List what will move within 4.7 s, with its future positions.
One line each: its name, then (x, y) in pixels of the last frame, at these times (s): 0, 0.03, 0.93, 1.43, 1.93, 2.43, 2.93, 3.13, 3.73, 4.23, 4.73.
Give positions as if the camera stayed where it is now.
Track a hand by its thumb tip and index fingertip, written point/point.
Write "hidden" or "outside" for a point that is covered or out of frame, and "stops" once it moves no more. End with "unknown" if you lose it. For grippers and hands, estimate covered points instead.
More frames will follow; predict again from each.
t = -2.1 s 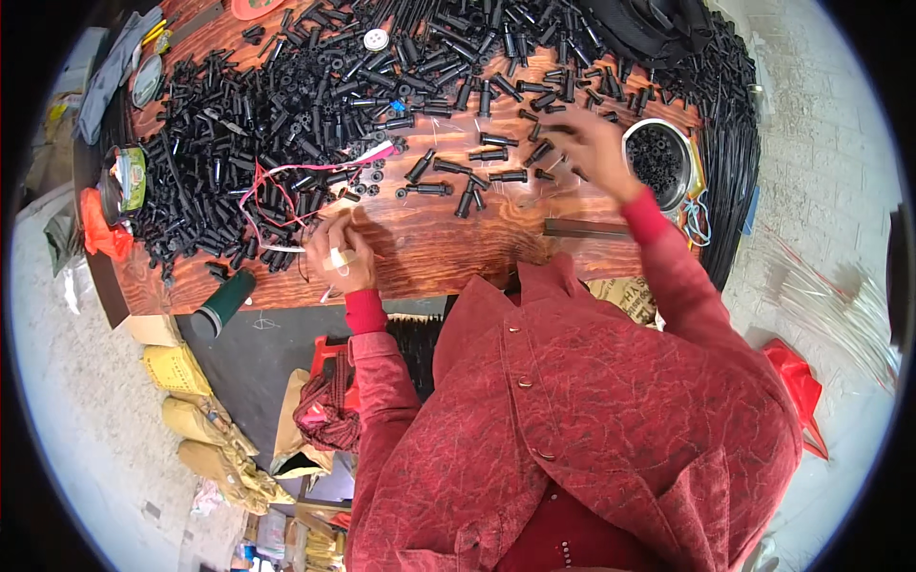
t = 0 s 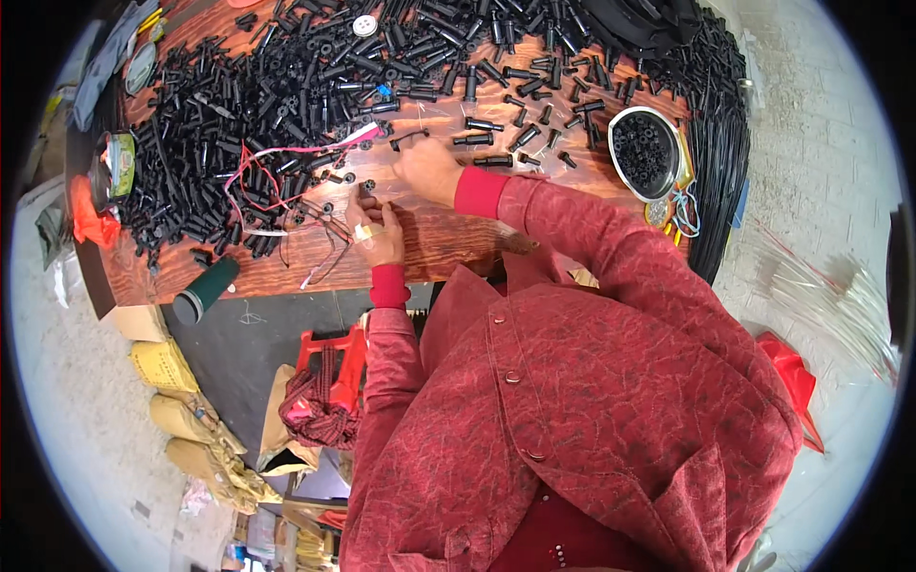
pink ribbon tangled with red string: (261, 154) (261, 154) (261, 154) (261, 154) (261, 154) (261, 154) (261, 162) (243, 189) (207, 182) stops
left hand: (385, 206)/(357, 187) (385, 207)/(358, 188) (427, 204)/(414, 186) (406, 219)/(388, 202) (379, 229)/(361, 214) (336, 189)/(323, 163) (316, 163)/(315, 161) (265, 170)/(262, 168) (365, 190)/(361, 170) (386, 187)/(383, 163) (393, 183)/(391, 161)
right hand: (409, 172)/(412, 171) (408, 170)/(412, 171) (631, 140)/(633, 127) (437, 195)/(431, 186) (372, 192)/(366, 184) (612, 137)/(616, 129) (480, 137)/(474, 126) (389, 166)/(373, 154) (386, 137)/(381, 124) (396, 145)/(386, 130) (461, 129)/(463, 113)

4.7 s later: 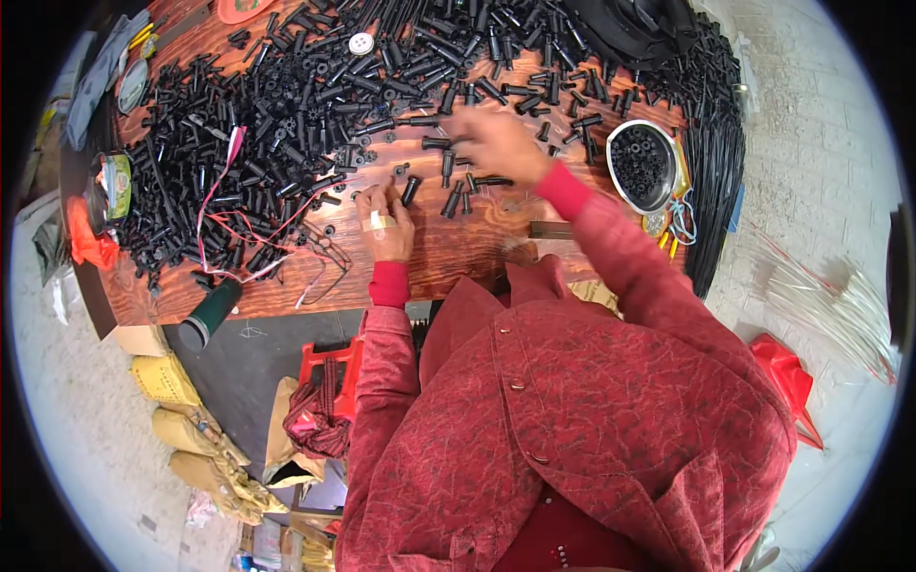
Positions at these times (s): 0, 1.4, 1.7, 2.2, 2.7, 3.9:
left hand: (393, 202)/(391, 180) (418, 218)/(414, 205) (391, 212)/(384, 197) (374, 211)/(358, 192) (374, 209)/(357, 189) (384, 216)/(354, 196)
right hand: (461, 148)/(463, 131) (443, 134)/(447, 122) (632, 145)/(641, 135) (367, 159)/(360, 146) (444, 146)/(445, 131) (374, 186)/(361, 172)

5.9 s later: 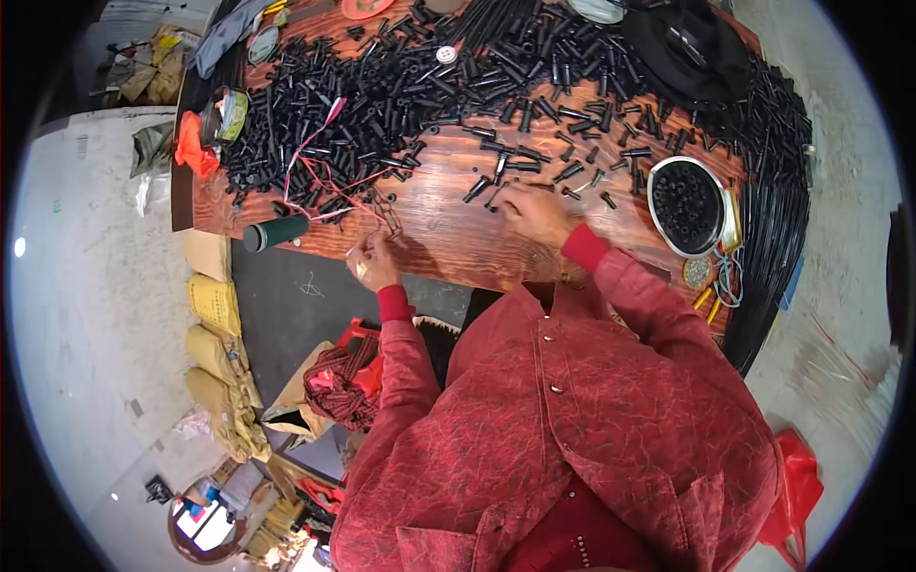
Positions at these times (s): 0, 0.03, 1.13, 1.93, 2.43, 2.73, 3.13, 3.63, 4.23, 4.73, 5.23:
left hand: (378, 237)/(365, 237) (379, 233)/(367, 234) (328, 233)/(329, 227) (370, 219)/(348, 206) (371, 221)/(343, 205) (375, 213)/(344, 198) (417, 191)/(384, 171) (482, 150)/(476, 117) (479, 281)/(482, 277) (474, 265)/(480, 259) (510, 285)/(503, 275)
right hand: (510, 207)/(507, 202) (494, 204)/(491, 199) (388, 176)/(388, 168) (397, 194)/(392, 188) (476, 149)/(476, 145) (553, 117)/(551, 107) (568, 184)/(577, 172) (529, 149)/(538, 141) (511, 282)/(512, 273) (493, 267)/(481, 251) (500, 288)/(499, 287)

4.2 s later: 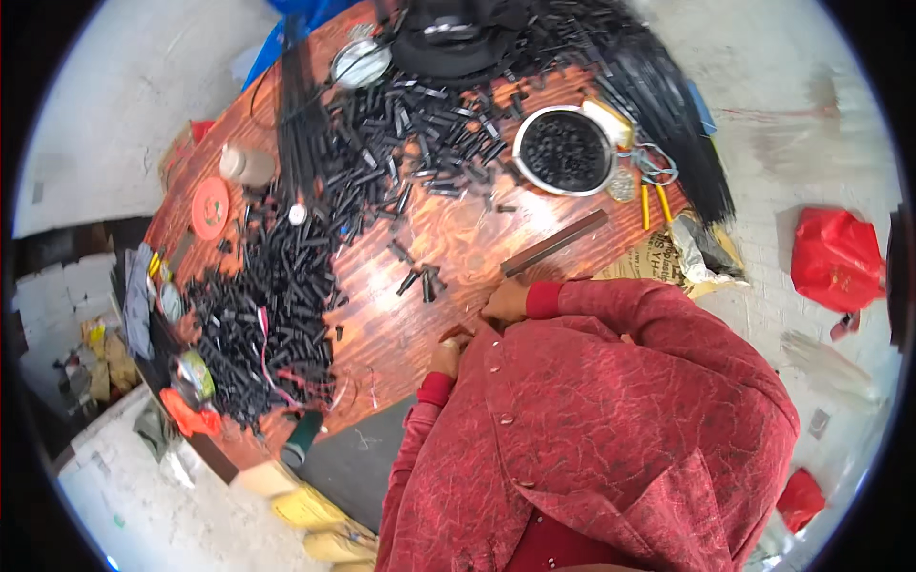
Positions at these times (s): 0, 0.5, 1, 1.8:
left hand: (473, 349)/(473, 344) (462, 337)/(462, 328) (498, 330)/(487, 327) (450, 329)/(442, 319)
right hand: (496, 328)/(490, 321) (475, 325)/(457, 323) (492, 340)/(492, 338) (451, 300)/(446, 298)

